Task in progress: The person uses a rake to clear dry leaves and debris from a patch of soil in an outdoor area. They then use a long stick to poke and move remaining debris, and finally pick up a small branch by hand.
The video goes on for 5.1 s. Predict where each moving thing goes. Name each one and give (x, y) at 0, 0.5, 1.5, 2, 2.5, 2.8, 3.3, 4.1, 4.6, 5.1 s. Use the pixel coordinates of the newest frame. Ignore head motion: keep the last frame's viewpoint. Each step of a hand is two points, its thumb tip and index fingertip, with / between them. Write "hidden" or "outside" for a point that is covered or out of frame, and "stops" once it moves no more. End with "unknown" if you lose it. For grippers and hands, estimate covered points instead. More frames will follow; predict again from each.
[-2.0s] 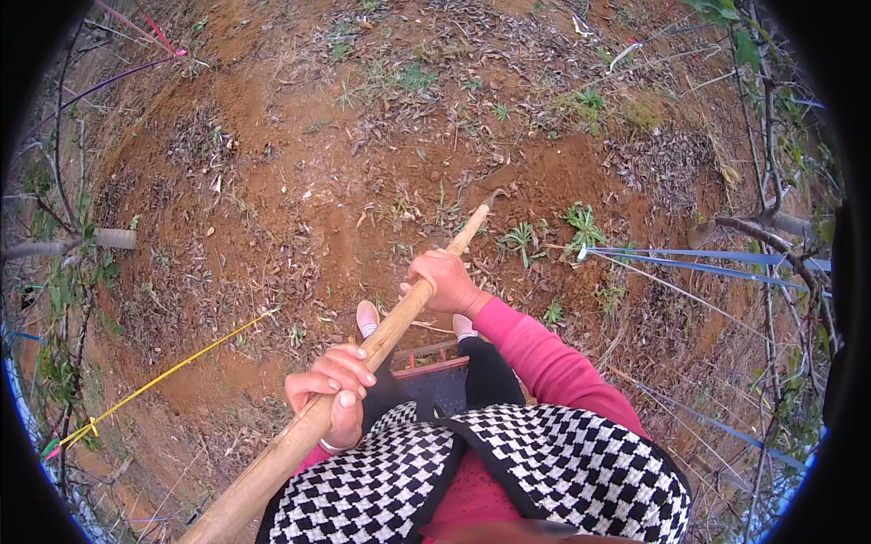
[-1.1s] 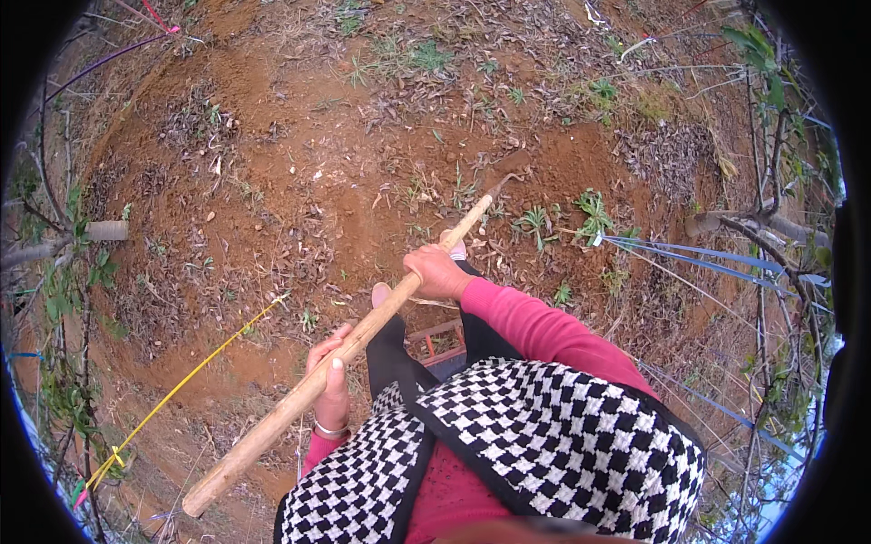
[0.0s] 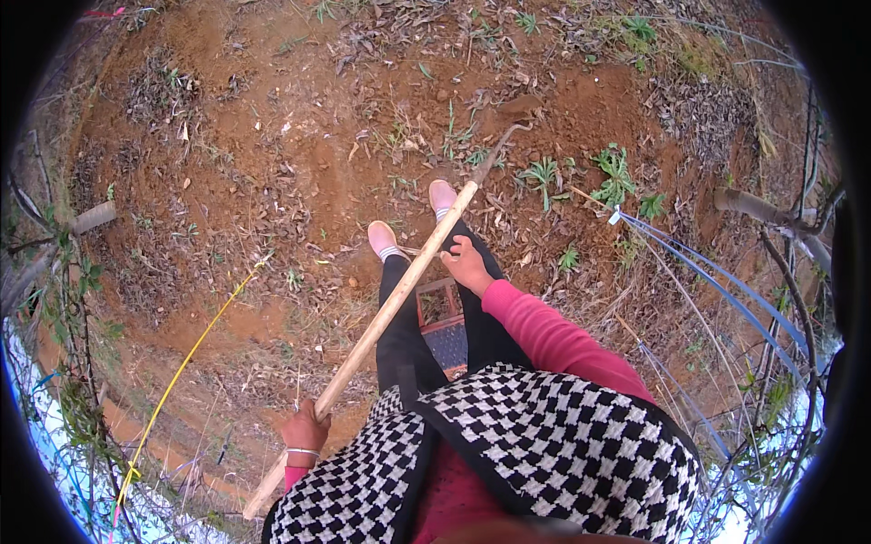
long wooden-handled hoe: (406, 286) (412, 266) (398, 220) (416, 184) (418, 214) (405, 240) (433, 210) (478, 152) (446, 213) (455, 144)
left hand: (328, 416)/(311, 410) (327, 419)/(317, 417) (355, 408)/(352, 400) (362, 369)/(355, 363) (361, 405)/(358, 393) (352, 429)/(347, 421) (364, 388)/(359, 377) (419, 319)/(418, 316) (368, 395)/(364, 391) (384, 319)/(379, 313)
right hand: (445, 253)/(455, 241) (406, 248)/(410, 252) (382, 232)/(396, 230) (396, 187)/(408, 186) (400, 227)/(413, 229) (383, 262)/(395, 262) (413, 221)/(421, 222) (477, 126)/(496, 127) (424, 230)/(442, 229) (442, 144)/(452, 145)

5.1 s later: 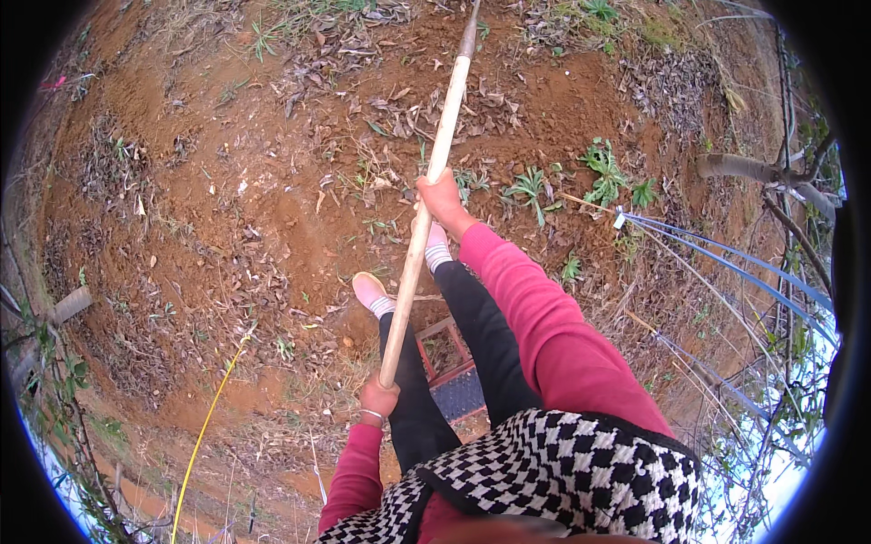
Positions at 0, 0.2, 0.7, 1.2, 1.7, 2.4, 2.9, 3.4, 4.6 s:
long wooden-handled hoe: (434, 174) (439, 201) (449, 166) (498, 139) (498, 152) (427, 284) (468, 238) (602, 143) (469, 251)
green leafy weed: (600, 8) (600, 8) (600, 8) (600, 8) (600, 8) (600, 8) (600, 8) (600, 8) (710, 107)
straggly yellow-green weed clump: hidden hidden hidden (604, 26) (604, 26) (604, 26) (604, 26) (604, 26) (665, 77)
left hand: (392, 384)/(385, 377) (391, 403)/(384, 395) (387, 383)/(375, 379) (441, 360)/(426, 349) (435, 380)/(421, 372) (335, 491)/(321, 479) (330, 488)/(312, 479) (531, 331)/(520, 331) (336, 475)/(323, 462)
right hand: (419, 178)/(430, 176) (420, 218)/(433, 214) (429, 178)/(437, 180) (475, 151)/(485, 158) (476, 153)/(487, 159) (395, 332)/(395, 335) (449, 272)/(451, 285) (590, 111)/(591, 117) (427, 302)/(428, 305)

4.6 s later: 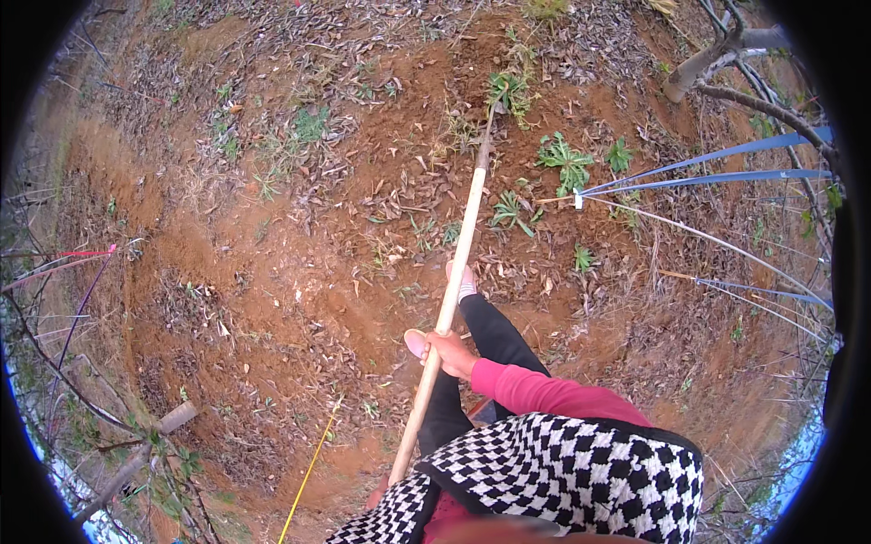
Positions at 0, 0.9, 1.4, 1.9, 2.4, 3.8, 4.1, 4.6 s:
long wooden-handled hoe: (453, 286) (490, 200) (477, 286) (489, 232) (490, 213) (526, 128) (526, 131) (501, 167)
green leafy weed: (506, 90) (434, 126) stops
clump of dry yellow grass: (547, 8) (547, 8) (547, 8) (547, 8) (547, 8) (547, 8) outside (551, 13)
straggly yellow-green weed clump: (519, 68) (477, 75) stops
left hand: (404, 484)/(394, 476) (454, 419)/(447, 411) (399, 482)/(388, 474) (438, 431)/(431, 425) (437, 420)/(430, 412) (487, 294)/(476, 285) (484, 299)/(474, 289) (447, 351)/(438, 340)
right hand: (426, 332)/(428, 334) (471, 229)/(479, 228) (444, 336)/(447, 341) (465, 258)/(476, 258) (466, 252)/(477, 251) (501, 155)/(504, 161) (501, 152)/(504, 159) (475, 192)/(478, 200)

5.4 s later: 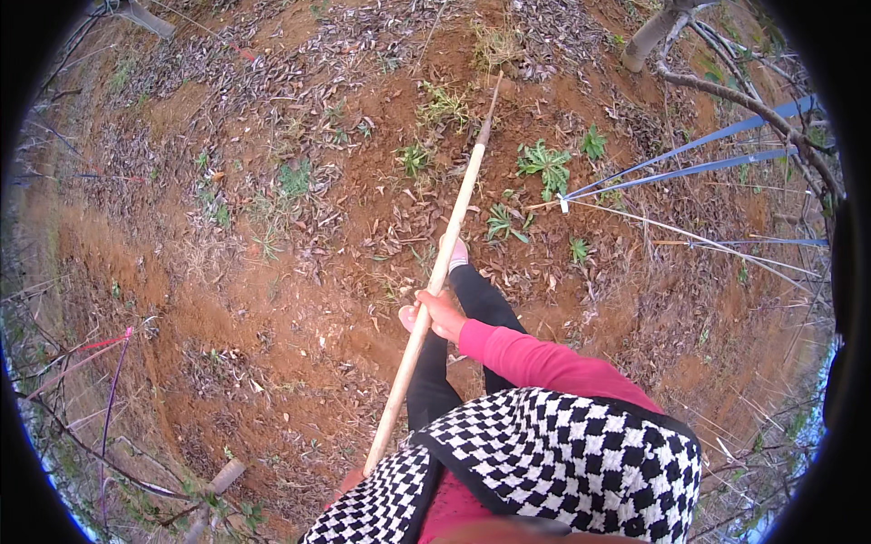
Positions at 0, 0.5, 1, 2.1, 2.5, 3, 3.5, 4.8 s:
long wooden-handled hoe: (437, 276) (494, 219) (470, 180) (475, 166) (446, 214) (496, 134) (519, 127) (451, 202)
left hand: (377, 479)/(366, 473) (402, 427)/(392, 424) (428, 387)/(419, 384) (429, 371)/(419, 369) (416, 426)/(408, 422) (427, 318)/(413, 313) (462, 243)/(451, 229) (333, 400)/(319, 388)
right hand: (418, 293)/(419, 296) (471, 228)/(476, 232) (458, 179)/(464, 184) (461, 166)/(468, 171) (427, 242)/(438, 242) (483, 137)/(484, 142) (497, 148)/(508, 155) (435, 195)/(437, 201)

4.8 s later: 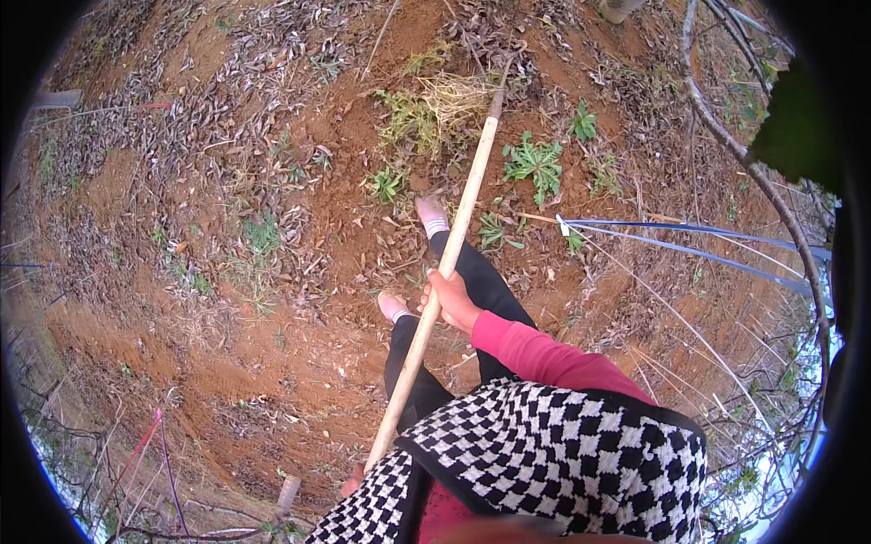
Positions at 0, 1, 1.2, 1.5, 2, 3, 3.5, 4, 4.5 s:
long wooden-handled hoe: (448, 262) (491, 240) (502, 193) (523, 74) (480, 82) (482, 107) (438, 74) (447, 114) (468, 126)
left hand: (388, 468)/(373, 461) (406, 445)/(395, 439) (410, 385)/(402, 377) (479, 209)/(466, 202) (459, 208)/(448, 200) (432, 315)/(420, 312) (416, 189)/(404, 182) (420, 323)/(408, 321) (443, 363)/(435, 361)
right hand: (431, 268)/(434, 272) (462, 267)/(469, 268) (479, 206)/(484, 208) (510, 69)/(517, 74) (473, 59)/(477, 67) (466, 108)/(470, 115) (429, 59)/(437, 66) (437, 94)/(445, 98) (451, 122)/(458, 127)

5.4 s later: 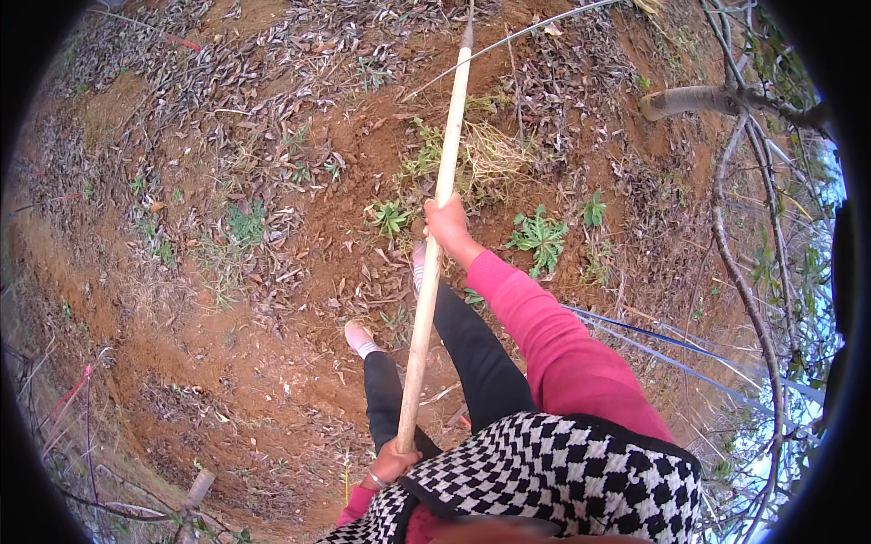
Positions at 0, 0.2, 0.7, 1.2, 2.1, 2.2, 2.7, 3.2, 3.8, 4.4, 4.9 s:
long wooden-handled hoe: (441, 211) (420, 264) (409, 315) (414, 298) (407, 347) (404, 348) (382, 284) (369, 272) (379, 328) (352, 239) (350, 295)
straggly yellow-green weed clump: (427, 152) (427, 152) (427, 152) (427, 152) (420, 169) (423, 168) (432, 165) stops
left hand: (419, 455)/(411, 452) (380, 498)/(378, 494) (368, 522)/(367, 513) (350, 483)/(341, 482) outside/(364, 543) (382, 533)/(372, 532) (378, 462)/(365, 458) (391, 435)/(383, 432) (402, 513)/(391, 511) (396, 427)/(385, 424) (401, 457)/(394, 453)
right hand: (428, 203)/(438, 204) (399, 283)/(410, 280) (392, 326)/(405, 321) (417, 243)/(418, 249) (381, 368)/(383, 371) (377, 362)/(380, 365) (361, 264)/(367, 267) (355, 254)/(364, 254) (362, 365)/(372, 359) (328, 198)/(338, 198) (335, 275)/(349, 268)

